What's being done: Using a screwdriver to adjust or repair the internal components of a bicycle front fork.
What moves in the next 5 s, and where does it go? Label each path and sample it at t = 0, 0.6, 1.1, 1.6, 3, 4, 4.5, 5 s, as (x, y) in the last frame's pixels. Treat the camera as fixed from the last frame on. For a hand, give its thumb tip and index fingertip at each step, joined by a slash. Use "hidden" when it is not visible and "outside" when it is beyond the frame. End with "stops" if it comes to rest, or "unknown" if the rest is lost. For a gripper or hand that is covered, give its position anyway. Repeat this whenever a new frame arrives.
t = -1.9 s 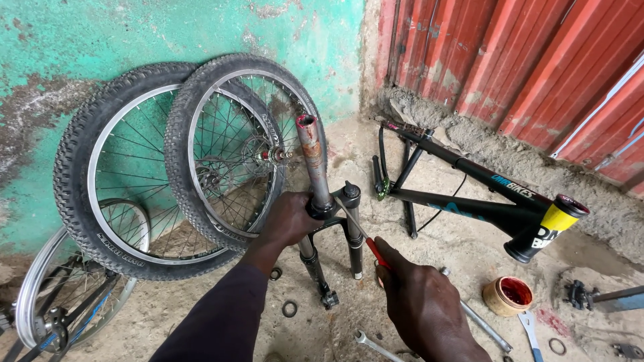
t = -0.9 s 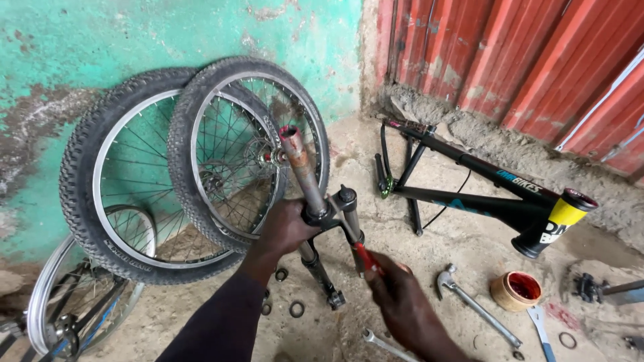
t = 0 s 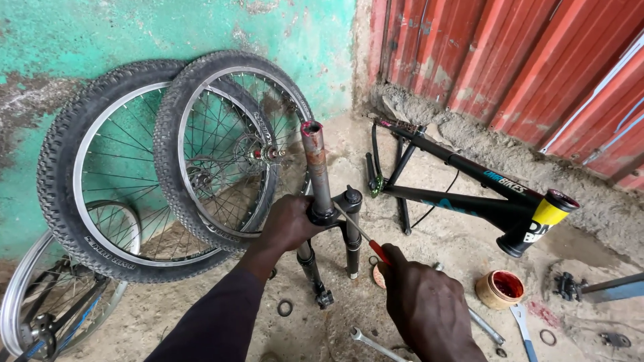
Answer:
black bicycle suspension fork: (327, 221) (321, 215) (328, 223) (326, 221) (315, 215) (316, 209) (327, 208) (329, 206)
red-handled screwdriver: (370, 242) (370, 229) (371, 246) (366, 247) (356, 249) stops
left hand: (333, 223)/(321, 216) (326, 223)/(312, 214) (329, 228)/(319, 218) (328, 225)/(317, 215) (312, 220)/(306, 209) (314, 216)/(311, 204) (328, 221)/(320, 216) (326, 212)/(321, 200)
right hand: (391, 269)/(393, 252) (386, 256)/(378, 265) (395, 279)/(387, 259) (386, 281)/(376, 255) (374, 283)/(370, 258) (363, 284)/(365, 259) (373, 285)/(373, 256) (361, 282)/(362, 251)

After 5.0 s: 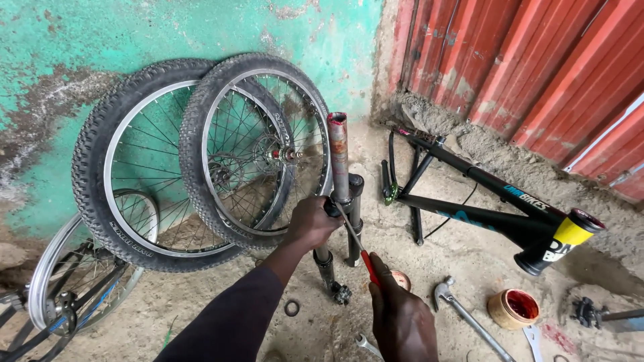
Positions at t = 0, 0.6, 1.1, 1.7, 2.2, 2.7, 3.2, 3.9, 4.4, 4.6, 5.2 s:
black bicycle suspension fork: (340, 211) (342, 209) (347, 215) (352, 217) (353, 216) (355, 214) (353, 212) (356, 218) (360, 214) (365, 213) (371, 211)
red-handled screwdriver: (363, 252) (366, 249) (356, 259) (359, 258) (356, 260) (356, 259) (361, 255) (364, 253) (366, 253) (375, 253) (376, 260)
left hand: (337, 217)/(332, 204) (346, 222)/(338, 217) (356, 227)/(346, 223) (357, 231)/(357, 225) (351, 230)/(357, 221) (359, 229)/(359, 220) (360, 228)/(358, 219) (342, 193)/(372, 210) (332, 187)/(371, 202) (331, 186)/(380, 201) (337, 188)/(384, 202)
right hand: (371, 286)/(372, 255) (377, 283)/(376, 254) (362, 296)/(354, 294) (357, 285)/(348, 293) (352, 284)/(348, 290) (351, 282)/(348, 290) (359, 280)/(357, 289) (369, 281)/(362, 288) (371, 282)/(365, 285) (382, 283)/(372, 288) (380, 288)/(366, 297)

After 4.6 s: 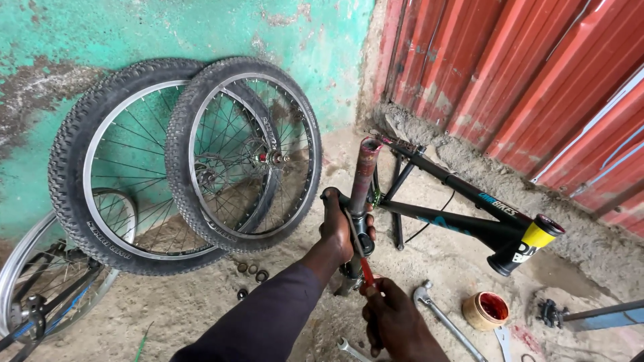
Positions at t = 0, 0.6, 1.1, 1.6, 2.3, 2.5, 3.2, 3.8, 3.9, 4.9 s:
black bicycle suspension fork: (353, 219) (359, 218) (361, 220) (363, 221) (366, 226) (363, 226) (332, 225) (348, 221) (345, 229) (324, 215)
red-handled screwdriver: (363, 259) (364, 266) (364, 271) (362, 270) (365, 270) (363, 272) (376, 217) (385, 214) (384, 223) (350, 252)
left hand: (321, 191)/(368, 207) (326, 194)/(372, 209) (331, 196)/(377, 209) (333, 198)/(376, 210) (340, 201)/(381, 216) (337, 201)/(377, 212) (313, 214)/(344, 219) (340, 242)/(334, 206) (344, 238)/(328, 223) (324, 226)/(316, 216)
right hand: (370, 289)/(360, 294) (367, 294)/(353, 303) (364, 296)/(352, 313) (363, 293)/(351, 315) (362, 292)/(359, 301) (361, 293)/(357, 314) (365, 242)/(361, 238) (374, 235)/(370, 240) (379, 244)/(377, 245) (364, 270)/(351, 280)

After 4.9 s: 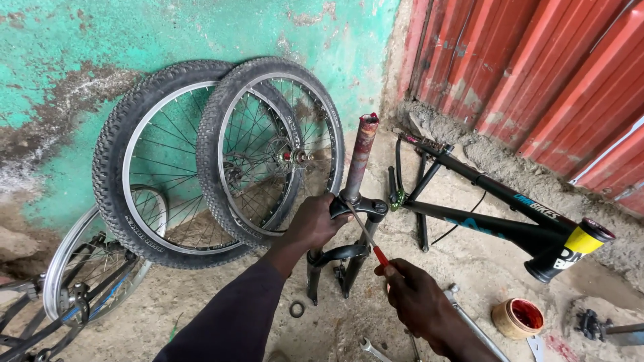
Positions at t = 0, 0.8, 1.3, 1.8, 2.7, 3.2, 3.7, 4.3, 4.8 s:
black bicycle suspension fork: (348, 211) (346, 208) (346, 216) (345, 215) (338, 216) (334, 218) (336, 217) (337, 219) (338, 223)
red-handled screwdriver: (375, 248) (367, 256) (363, 259) (359, 257) (346, 256) (359, 262) (360, 253) (359, 254) (397, 239)
left hand: (348, 222)/(340, 211) (341, 218)/(336, 208) (349, 226)/(338, 224) (333, 208)/(338, 206) (334, 230)/(331, 226) (335, 228)/(329, 223) (336, 230)/(328, 221) (337, 230)/(334, 221) (343, 235)/(349, 220)
right hand: (389, 266)/(376, 277) (371, 290)/(365, 295) (375, 278)/(370, 304) (365, 278)/(360, 301) (355, 279)/(348, 299) (367, 284)/(351, 285) (370, 272)/(351, 278) (373, 267)/(349, 280) (391, 264)/(387, 269)

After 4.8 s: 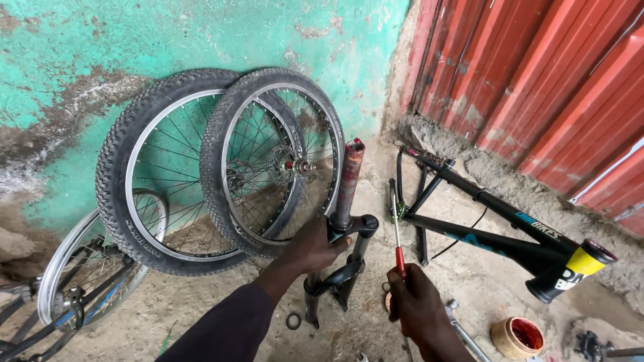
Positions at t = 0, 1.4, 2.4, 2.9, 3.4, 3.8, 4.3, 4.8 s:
black bicycle suspension fork: (340, 231) (338, 238) (337, 237) (348, 244) (361, 250) (360, 251) (363, 251) (377, 257)
red-handled screwdriver: (399, 248) (375, 257) (368, 275) (389, 224) (374, 210) (379, 212) (400, 210) (479, 173)
thin dark headset ring: hidden hidden (335, 231) (348, 241) (362, 245) (365, 245) (379, 229) (436, 197)
left hand: (345, 243)/(351, 229) (351, 252)/(341, 217) (347, 244)/(339, 216) (358, 253)/(340, 221) (373, 266)/(355, 236) (369, 263)/(352, 234) (373, 265)/(349, 233) (389, 274)/(388, 262)
right hand: (392, 273)/(388, 278) (389, 263)/(389, 270) (380, 281)/(385, 301) (362, 262)/(373, 233) (357, 258)/(372, 240) (366, 259)/(368, 242) (368, 244)/(370, 226) (418, 213)/(424, 190)

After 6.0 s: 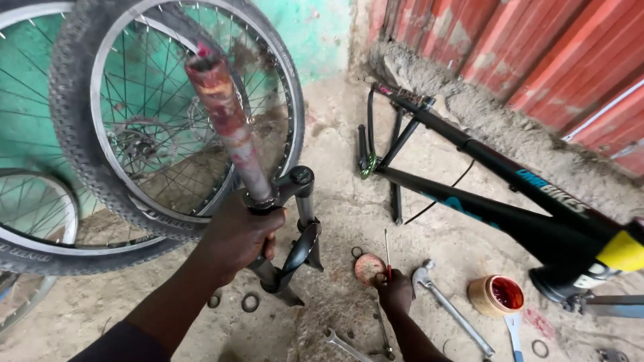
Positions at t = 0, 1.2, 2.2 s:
black bicycle suspension fork: (266, 201) (276, 200) (291, 198)
red-handled screwdriver: (388, 265) (334, 325) (334, 325)
thin dark headset ring: (380, 278) (360, 280) (360, 280)
left hand: (286, 219)/(282, 222) (291, 224)/(292, 211) (304, 218)/(304, 214)
right hand: (375, 279)/(384, 278) (256, 318)/(252, 304) (390, 189)/(375, 194)

